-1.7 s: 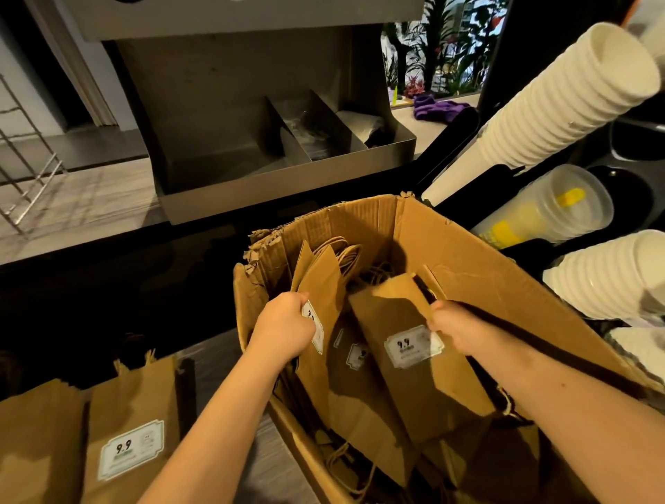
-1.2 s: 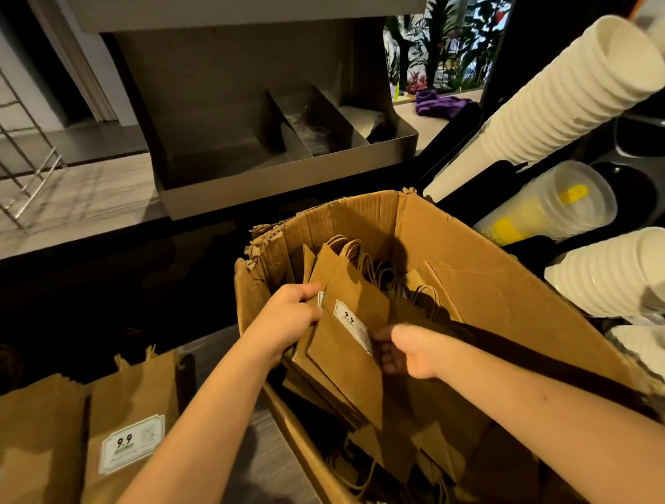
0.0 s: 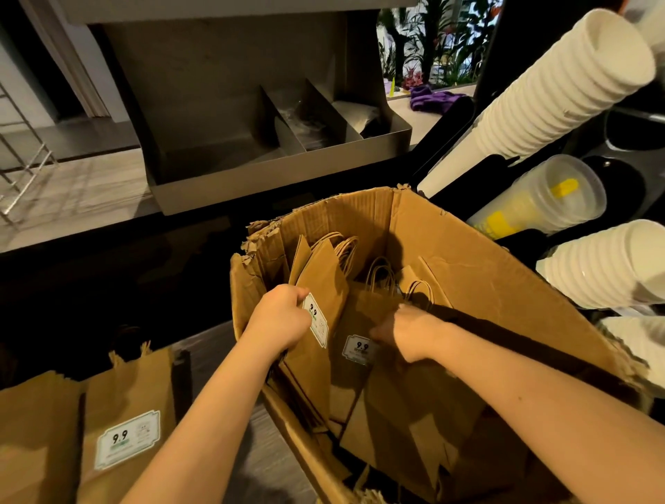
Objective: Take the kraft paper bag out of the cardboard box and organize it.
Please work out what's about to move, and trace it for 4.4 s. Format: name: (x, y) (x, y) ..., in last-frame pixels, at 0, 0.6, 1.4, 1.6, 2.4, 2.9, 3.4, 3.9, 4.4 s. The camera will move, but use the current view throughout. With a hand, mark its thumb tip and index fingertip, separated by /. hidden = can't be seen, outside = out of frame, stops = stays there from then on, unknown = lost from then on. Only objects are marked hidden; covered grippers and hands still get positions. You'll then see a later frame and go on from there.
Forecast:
stack of small kraft paper bags: (315, 324) (309, 324) (311, 325) (311, 325) (343, 317) (340, 266) (114, 285) (223, 358) (227, 392)
kraft paper bag with label: (362, 351) (365, 354) (403, 348) (409, 340) (350, 312) (343, 264) hidden hidden hidden
left hand: (305, 308)/(309, 284) (297, 307)/(307, 302) (300, 306)/(305, 292) (297, 306)/(301, 292) (357, 295)/(301, 253) (305, 298)/(283, 197) (133, 354)/(64, 305) (204, 403)/(170, 365) (210, 436)/(176, 408)
right hand: (398, 350)/(374, 332) (392, 318)/(402, 322) (423, 319)/(419, 305) (427, 327)/(424, 312) (358, 315)/(354, 325) (369, 265)/(376, 239) (135, 324)/(140, 277) (225, 381)/(259, 336) (240, 399)/(257, 386)

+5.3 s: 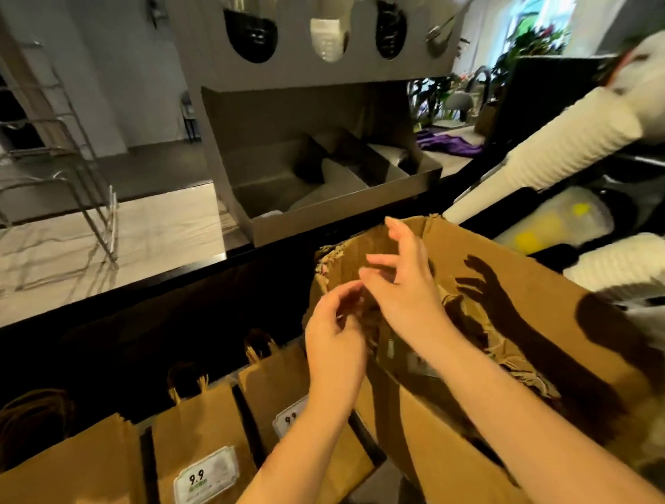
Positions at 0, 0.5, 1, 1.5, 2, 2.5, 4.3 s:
stack of narrow kraft paper bags: hidden (426, 371) (413, 366) (415, 297) (376, 293) (374, 310) (372, 322)
kraft paper bag with label: hidden hidden hidden hidden (408, 356) (411, 344) (374, 325)
kraft paper bag with label: hidden hidden hidden (464, 381) (464, 381) hidden (449, 388)
left hand: (353, 313)/(365, 278) (406, 279)/(416, 269) (385, 294)/(389, 288) (417, 312)/(389, 304) (366, 297)/(350, 286) (361, 302)/(346, 256) (361, 312)/(359, 281)
right hand: (362, 265)/(383, 210) (451, 328)/(457, 319) (429, 339)/(432, 333) (434, 294)/(428, 285) (432, 329)/(432, 338) (439, 326)/(434, 328) (448, 358)/(450, 344)

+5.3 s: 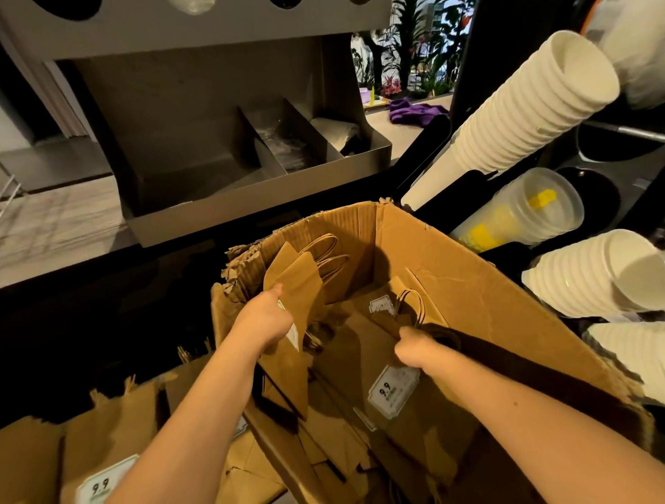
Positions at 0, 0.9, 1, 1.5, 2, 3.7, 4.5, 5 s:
stack of narrow kraft paper bags: (291, 327) (315, 338) (305, 338) (299, 346) (299, 339) (291, 325) (308, 315) (319, 313)
kraft paper bag with label: (395, 392) (322, 338) (309, 338) hidden hidden hidden hidden hidden
kraft paper bag with label: hidden (385, 401) (385, 401) (383, 401) (402, 348) hidden hidden hidden
kraft paper bag with label: hidden hidden hidden hidden hidden (363, 386) (364, 375) (358, 360)
left hand: (277, 311)/(277, 273) (308, 327)/(303, 270) (298, 319)/(300, 266) (297, 317)/(298, 259) (283, 321)/(297, 274) (285, 319)/(281, 264) (303, 313)/(302, 255) (306, 311)/(313, 251)
right hand: (404, 340)/(405, 332) (362, 337)/(368, 331) (387, 342)/(388, 327) (399, 370)/(401, 350) (425, 319)/(424, 316) (395, 359)/(423, 347) (390, 355)/(397, 336) (388, 350)/(402, 343)

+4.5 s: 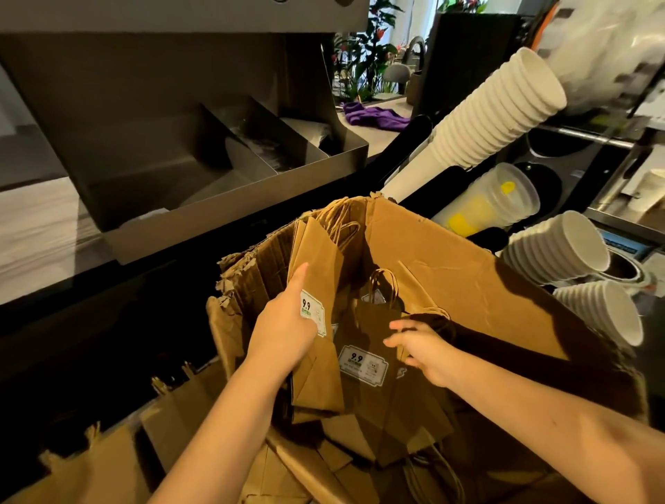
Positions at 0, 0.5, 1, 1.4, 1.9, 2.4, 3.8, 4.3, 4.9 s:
stack of narrow kraft paper bags: (315, 317) (325, 313) (327, 313) (314, 306) (325, 312) (345, 326) (325, 318) (321, 310) (343, 321)
kraft paper bag with label: (364, 369) (355, 355) (358, 349) (388, 351) (373, 349) (363, 327) hidden hidden hidden
kraft paper bag with label: hidden hidden hidden hidden hidden hidden (370, 321) (392, 318) (408, 366)
left hand: (309, 315)/(301, 256) (312, 313)/(311, 251) (314, 310)/(314, 251) (302, 311)/(298, 256) (314, 309)/(311, 255) (333, 290)/(318, 258) (318, 313)/(314, 247) (298, 314)/(320, 277) (332, 315)/(353, 281)
right hand: (387, 345)/(388, 326) (384, 340)/(392, 333) (377, 354)/(380, 342) (411, 336)/(407, 330) (390, 360)/(381, 357) (374, 341)/(381, 318) (425, 313)/(398, 289) (456, 292)/(444, 290) (426, 309)/(426, 302)

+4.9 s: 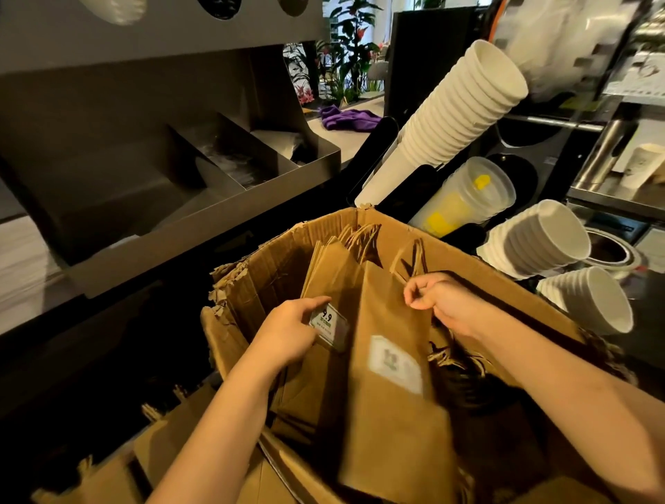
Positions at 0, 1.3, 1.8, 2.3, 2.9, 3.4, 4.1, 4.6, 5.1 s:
stack of narrow kraft paper bags: (325, 333) (315, 335) (313, 335) (315, 334) (308, 338) (324, 343) (336, 352) (298, 309) outside
kraft paper bag with label: (395, 372) (318, 332) (315, 332) (316, 331) hidden hidden hidden hidden hidden
kraft paper bag with label: hidden (371, 392) (360, 397) (348, 389) (393, 354) (357, 344) (344, 351) (265, 332) hidden
left hand: (313, 327)/(333, 290) (311, 324)/(301, 274) (307, 326)/(301, 277) (307, 328)/(302, 277) (297, 332)/(296, 278) (318, 341)/(337, 302) (332, 336)/(349, 310) (275, 312)/(231, 224) (48, 462)/outside
right hand: (410, 311)/(408, 305) (391, 364)/(396, 351) (377, 370)/(387, 361) (379, 378)/(391, 363) (421, 305)/(393, 313) (385, 295)/(364, 290) (376, 288)/(367, 284) (328, 305)/(332, 259) (106, 453)/(136, 325)

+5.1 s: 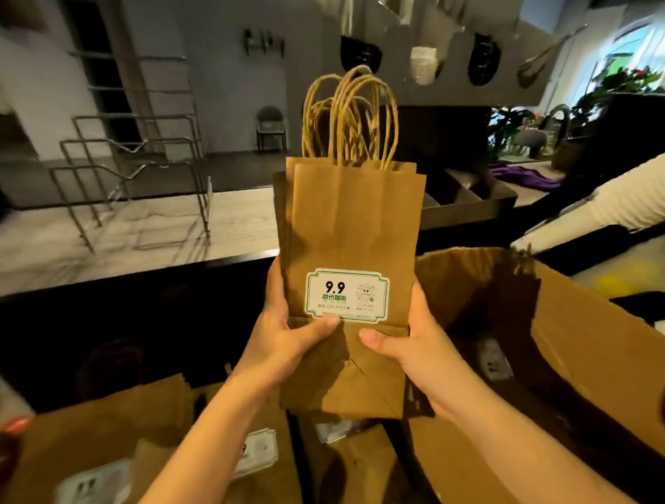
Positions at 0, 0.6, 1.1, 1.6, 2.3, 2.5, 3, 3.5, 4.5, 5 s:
stack of narrow kraft paper bags: (348, 291) (229, 364) (237, 410) (246, 458) (251, 436) stops
kraft paper bag with label: hidden hidden hidden hidden (459, 385) (459, 385) (459, 385) (459, 385) (476, 361) (469, 314)
left hand: (349, 315)/(296, 246) (225, 396)/(171, 357) (226, 443)/(196, 388) (236, 475)/(192, 433) (262, 413)/(225, 367) (336, 363)/(313, 310) (466, 307)/(462, 267) (489, 319)/(488, 303) (439, 344)/(458, 308) (445, 314)/(447, 294)
right hand: (357, 332)/(386, 265) (251, 395)/(276, 344) (258, 441)/(267, 394) (274, 467)/(293, 426) (263, 396)/(284, 348) (312, 339)/(339, 283) (476, 308)/(489, 279) (487, 376)/(488, 379) (484, 352)/(469, 349) (504, 383)/(488, 359)

